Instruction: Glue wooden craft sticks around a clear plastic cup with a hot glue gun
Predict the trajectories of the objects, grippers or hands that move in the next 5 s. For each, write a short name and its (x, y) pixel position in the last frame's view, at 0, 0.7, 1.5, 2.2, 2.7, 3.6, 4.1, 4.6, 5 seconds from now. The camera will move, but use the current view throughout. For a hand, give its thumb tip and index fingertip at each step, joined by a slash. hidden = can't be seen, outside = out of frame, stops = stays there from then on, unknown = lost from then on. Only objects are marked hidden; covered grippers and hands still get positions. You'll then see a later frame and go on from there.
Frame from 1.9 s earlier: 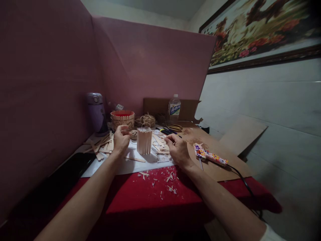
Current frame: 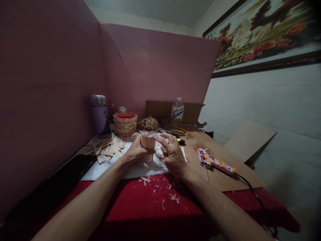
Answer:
clear plastic cup covered with craft sticks: (147, 147) (148, 146) (147, 141) (148, 141) (148, 140) (146, 140) (146, 148) (146, 145) (147, 145)
wooden craft stick: (156, 136) (156, 135) (157, 136) (158, 138) (159, 140) (165, 139) stops
left hand: (156, 152)/(149, 140) (156, 151)/(150, 139) (153, 137)/(153, 140) (154, 138)/(154, 141) (154, 138)/(153, 141) (154, 141)/(144, 131) (154, 145)/(145, 130) (154, 149)/(147, 138) (145, 149)/(146, 136)
right hand: (164, 148)/(153, 136) (165, 147)/(153, 136) (156, 152)/(153, 145) (156, 152)/(152, 153) (156, 152)/(152, 151) (167, 143)/(163, 139) (168, 142)/(163, 140) (166, 143)/(162, 143) (167, 142)/(164, 144)

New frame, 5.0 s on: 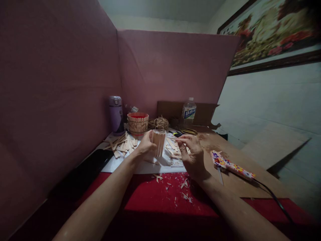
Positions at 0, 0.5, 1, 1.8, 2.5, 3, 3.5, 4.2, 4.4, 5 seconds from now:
clear plastic cup covered with craft sticks: (158, 143) (156, 142) (156, 142) (150, 137) (149, 138) (149, 138) (153, 139) (156, 143) (156, 143) (152, 142)
wooden craft stick: (178, 139) (205, 127) (214, 125) hidden hidden hidden hidden hidden hidden hidden
wooden craft stick: hidden hidden hidden hidden hidden hidden (174, 143) (175, 134) (180, 133) (179, 141)
left hand: (156, 147)/(157, 134) (137, 132)/(134, 132) (139, 137)/(134, 138) (158, 139)/(149, 128) (155, 134)/(146, 129) (156, 136)/(146, 130) (160, 138)/(151, 131) (162, 144)/(155, 134) (161, 144)/(154, 133) (171, 134)/(170, 140)
right hand: (179, 142)/(176, 142) (206, 129)/(200, 130) (216, 126)/(208, 128) (167, 139)/(169, 136) (176, 141)/(177, 140) (167, 143)/(168, 142) (168, 138)/(170, 138) (174, 136)/(174, 136) (175, 140)/(178, 143) (184, 149)/(179, 140)

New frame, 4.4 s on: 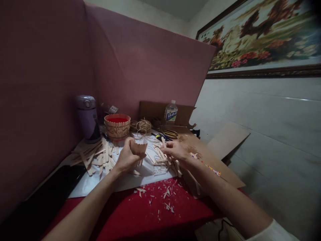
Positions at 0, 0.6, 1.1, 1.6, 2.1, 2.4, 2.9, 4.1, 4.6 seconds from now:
wooden craft stick: (164, 142) (164, 152) (169, 153) (174, 154) (170, 154) (171, 156) (173, 161) (180, 163) (178, 166)
left hand: (145, 154)/(137, 141) (156, 147)/(155, 152) (169, 149)/(166, 155) (169, 153)/(167, 161) (172, 155)/(166, 160) (172, 151)/(167, 159) (170, 150)/(165, 157) (146, 149)/(129, 134) (146, 151)/(132, 137)
right hand: (159, 149)/(162, 152) (168, 159)/(163, 150) (169, 156)/(171, 158) (175, 157)/(175, 161) (172, 155)/(173, 162) (172, 156)/(172, 163) (177, 153)/(172, 149) (179, 150)/(176, 151) (204, 165)/(201, 160)

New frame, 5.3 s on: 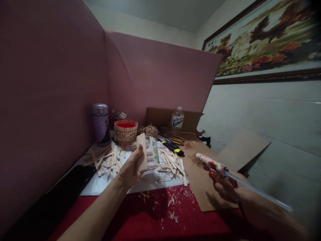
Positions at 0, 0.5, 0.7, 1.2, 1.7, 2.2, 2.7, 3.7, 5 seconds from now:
clear plastic cup covered with craft sticks: (147, 153) (150, 156) (149, 156) (149, 156) (149, 156) (149, 156) (149, 156) (151, 159) (152, 159)
floral hot glue gun: (213, 167) (187, 169) (183, 169) (176, 172) (175, 173) (176, 173) (177, 174) (177, 173) (178, 171)
left hand: (143, 145)/(149, 145) (147, 146)/(155, 151) (146, 145)/(155, 154) (146, 146)/(156, 152) (146, 146)/(156, 153) (146, 145)/(156, 152) (146, 145)/(157, 153) (149, 146)/(158, 157) (151, 148)/(158, 158)
right hand: (215, 179)/(209, 177) (187, 182)/(198, 203) (181, 184)/(191, 193) (172, 185)/(178, 195) (171, 187)/(175, 194) (171, 186)/(171, 191) (172, 186)/(171, 190) (172, 184)/(166, 182) (173, 183)/(173, 188)

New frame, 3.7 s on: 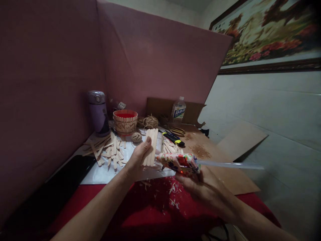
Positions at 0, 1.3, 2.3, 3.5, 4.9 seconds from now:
clear plastic cup covered with craft sticks: (152, 149) (154, 149) (156, 152) stops
floral hot glue gun: (181, 163) (182, 161) (186, 157) hidden (190, 154)
left hand: (150, 136)/(160, 148) (153, 138)/(160, 148) (157, 140)/(162, 147) stops
right hand: (175, 174)/(169, 171) (176, 173)/(176, 177) (177, 167)/(174, 171) unknown

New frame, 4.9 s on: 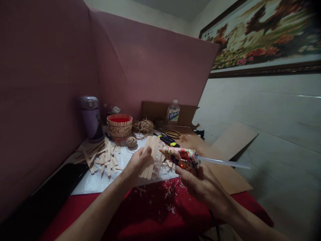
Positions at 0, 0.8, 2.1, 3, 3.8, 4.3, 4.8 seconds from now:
clear plastic cup covered with craft sticks: (151, 158) (154, 159) (155, 159) (155, 160) (156, 160) (149, 154) (142, 147)
floral hot glue gun: (183, 157) (184, 154) (187, 152) (186, 151) (189, 147) (202, 152) (197, 161)
left hand: (152, 147)/(156, 152) (155, 149)/(157, 152) (154, 150)/(158, 153) (155, 151)/(158, 153) (155, 151)/(158, 153) (148, 143)/(153, 148) (140, 138)/(144, 140)
right hand: (175, 167)/(180, 180) (178, 162)/(181, 175) (180, 161)/(191, 181) (180, 160)/(194, 180) (184, 155)/(190, 175) (197, 155)/(195, 157) (198, 159)/(194, 156)

